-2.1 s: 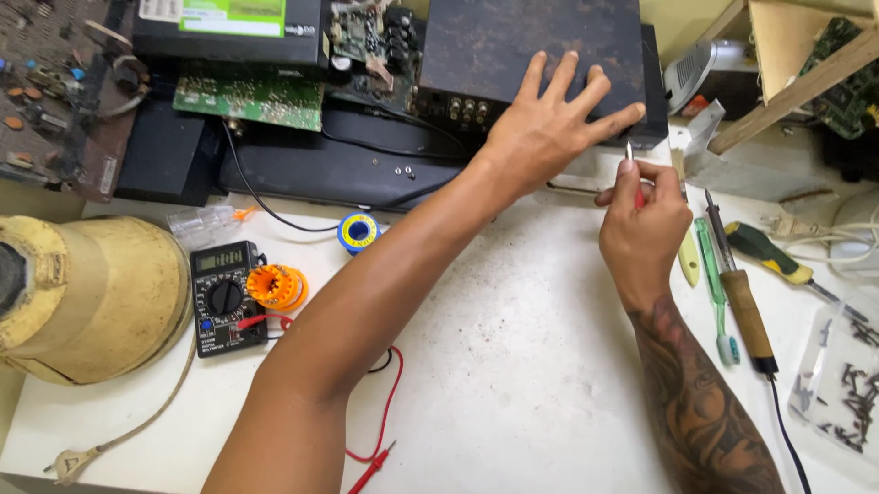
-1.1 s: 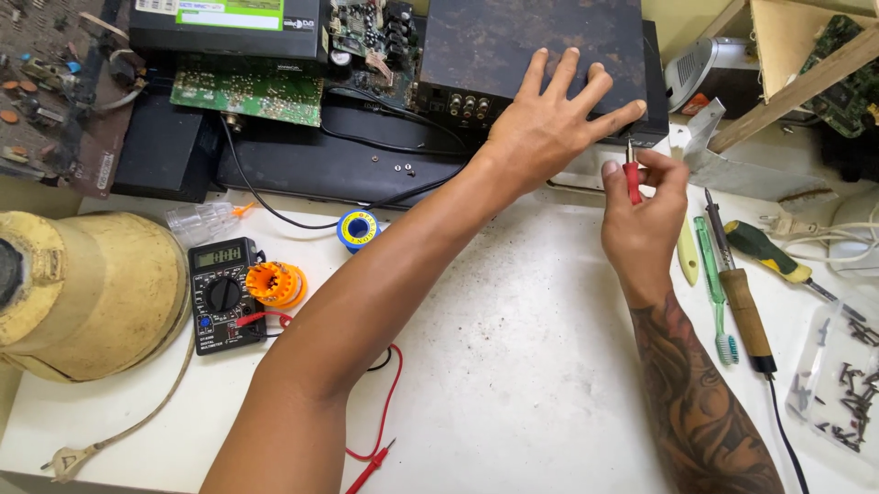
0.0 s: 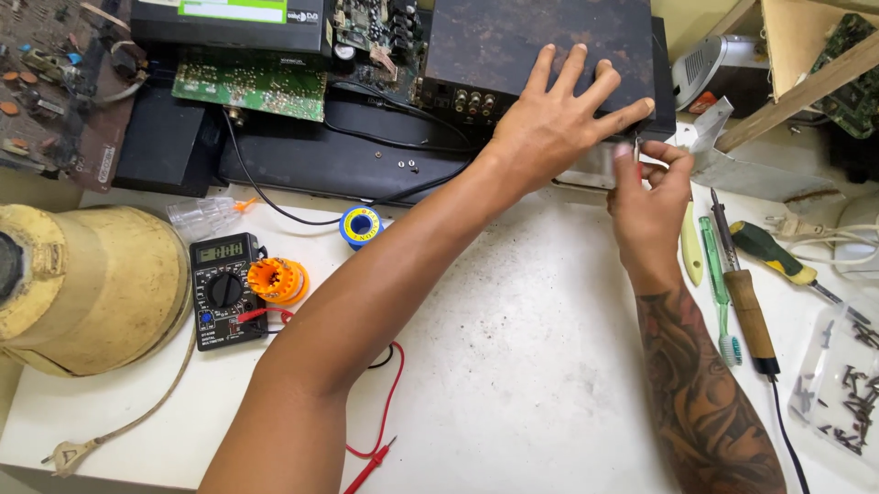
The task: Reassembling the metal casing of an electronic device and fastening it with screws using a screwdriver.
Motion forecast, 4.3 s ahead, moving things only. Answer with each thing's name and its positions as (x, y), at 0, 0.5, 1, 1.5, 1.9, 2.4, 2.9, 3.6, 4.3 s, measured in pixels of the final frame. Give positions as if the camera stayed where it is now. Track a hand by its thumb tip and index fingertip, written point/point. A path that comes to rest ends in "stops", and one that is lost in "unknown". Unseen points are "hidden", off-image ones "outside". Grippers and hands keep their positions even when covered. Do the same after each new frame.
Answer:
small red-handled screwdriver: (639, 167) (646, 166) (642, 167) (633, 224) (669, 166) (655, 167) (652, 172) (636, 197) (622, 219)
left hand: (576, 122)/(650, 99) (583, 119)/(648, 99) (585, 118)/(649, 99) (573, 119)/(642, 91) (566, 118)/(636, 86) (585, 111)/(624, 78) (582, 109)/(620, 79) (598, 122)/(662, 109) (636, 148)/(611, 60)
right hand: (625, 145)/(644, 151) (639, 136)/(642, 144) (634, 136)/(638, 140) (633, 161)/(649, 161) (618, 136)/(645, 126) (633, 139)/(635, 134) (626, 140)/(628, 138) (648, 157)/(626, 142) (638, 168)/(635, 125)

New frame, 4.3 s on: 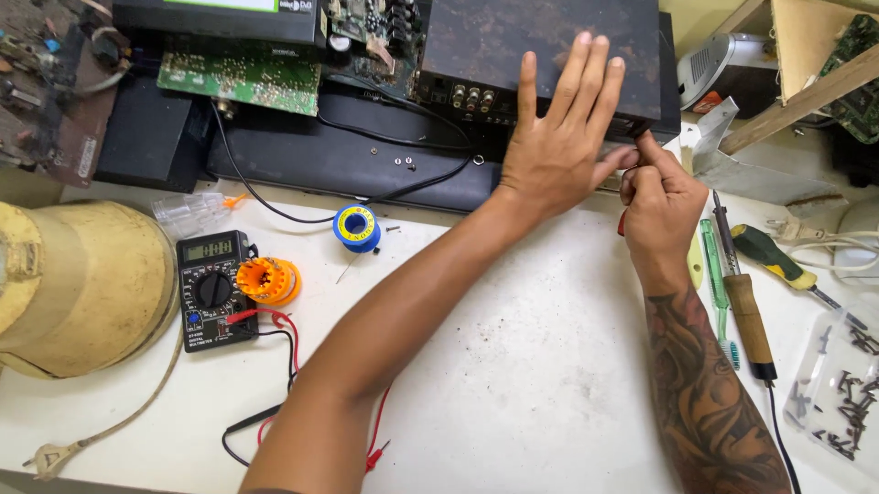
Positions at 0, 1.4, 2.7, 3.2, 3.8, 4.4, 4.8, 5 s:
small red-handled screwdriver: (624, 222) (643, 218) (609, 262) stops
tiny metal screw: hidden hidden hidden (650, 155) (652, 146) (637, 136) stops
right hand: (641, 170)/(639, 126) (648, 174)/(671, 154) (624, 225)/(602, 207) (649, 161)/(658, 154) (658, 152)/(669, 133) (640, 140)/(665, 142) (638, 138)/(669, 159) (639, 135)/(678, 159)

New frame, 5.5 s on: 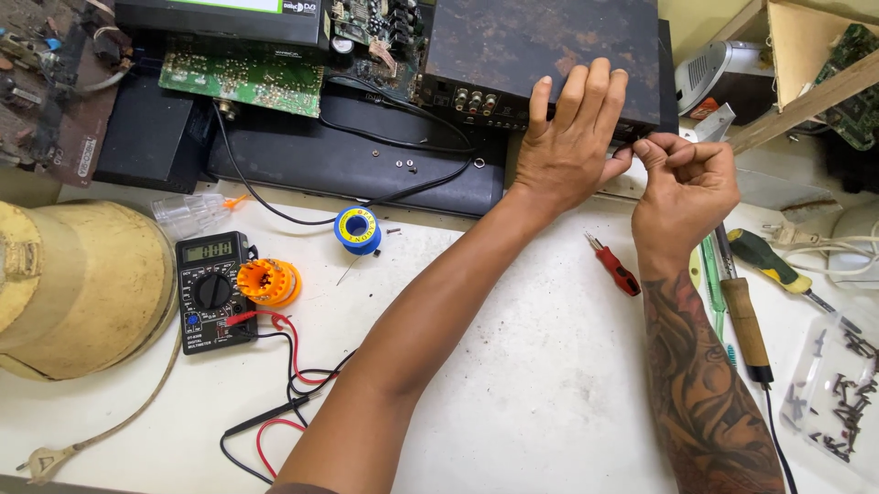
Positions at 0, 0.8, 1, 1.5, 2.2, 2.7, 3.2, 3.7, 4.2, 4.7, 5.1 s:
right hand: (643, 137)/(671, 160) (642, 140)/(673, 167) (641, 140)/(671, 168) (644, 141)/(667, 167) (641, 139)/(663, 163) (640, 143)/(663, 164) (644, 143)/(665, 158) (647, 149)/(664, 166) (651, 144)/(666, 161) (644, 141)/(654, 152) (642, 142)/(648, 150)

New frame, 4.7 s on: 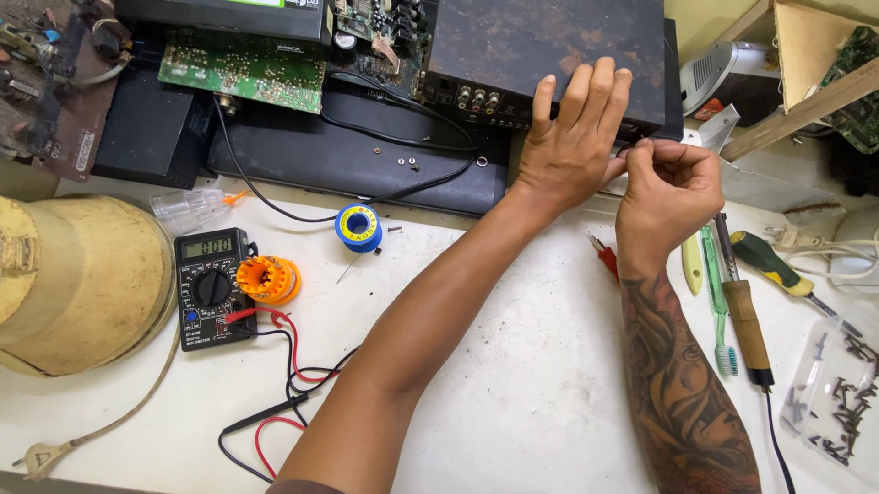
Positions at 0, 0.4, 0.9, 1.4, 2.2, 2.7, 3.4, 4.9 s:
small red-handled screwdriver: (606, 258) (606, 258) (606, 258) (606, 258) (606, 258) (606, 258) (606, 258) (640, 232)
right hand: (648, 141)/(659, 152) (647, 142)/(652, 150) (658, 141)/(677, 138) (648, 141)/(657, 146) (641, 140)/(667, 165) (641, 135)/(672, 167) (661, 143)/(676, 173) (629, 231)/(631, 231)

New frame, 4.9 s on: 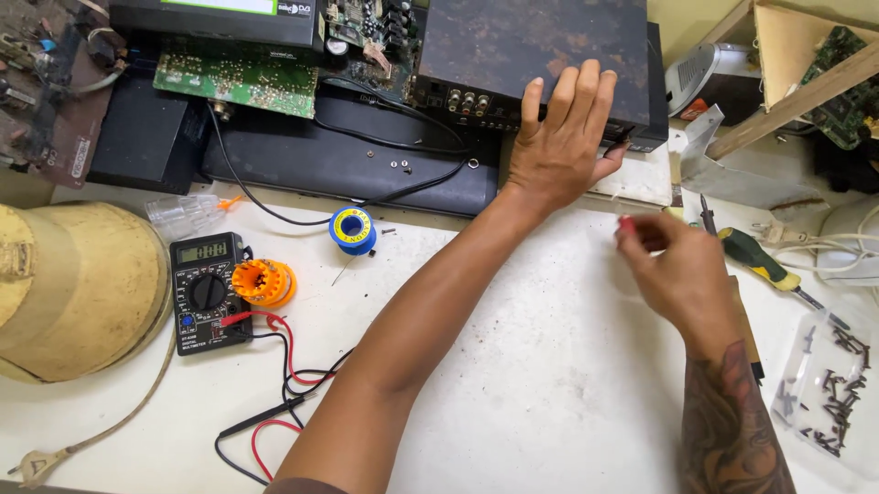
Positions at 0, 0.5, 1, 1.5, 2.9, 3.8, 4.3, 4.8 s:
small red-handled screwdriver: (628, 228) (631, 176) (629, 177) (630, 176) (637, 182) (631, 174) stops
right hand: (618, 229)/(621, 228) (625, 178)/(628, 179) (621, 180)/(626, 178) (624, 179)/(627, 176) (630, 173)/(639, 166) (629, 165)/(622, 171) (635, 163)/(625, 178) (631, 171)/(632, 171)

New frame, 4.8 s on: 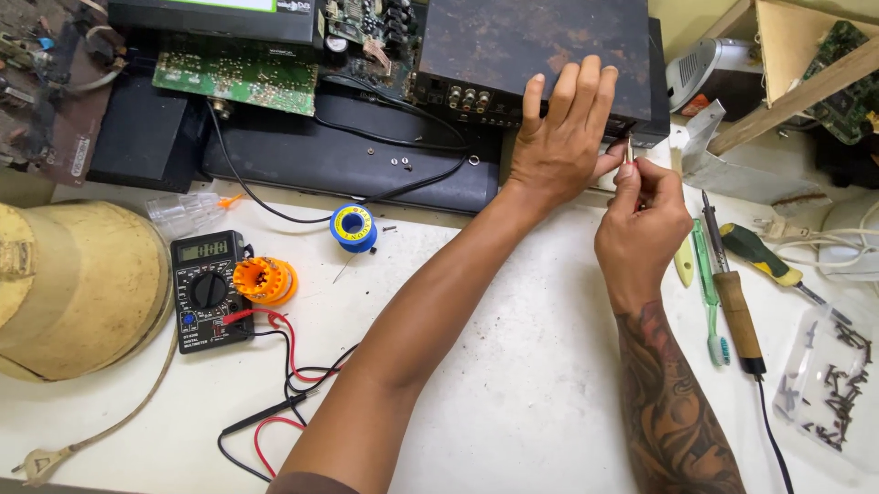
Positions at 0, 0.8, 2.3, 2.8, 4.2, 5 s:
left hand: (632, 135)/(603, 68) (627, 135)/(604, 68) (624, 136)/(604, 67) (629, 135)/(605, 67) (591, 103)/(610, 74) (598, 130)/(609, 63)
right hand: (633, 166)/(633, 166) (639, 159)/(637, 158) (622, 172)/(636, 164) (643, 152)/(622, 172) (626, 160)/(635, 155) (620, 160)/(636, 141)

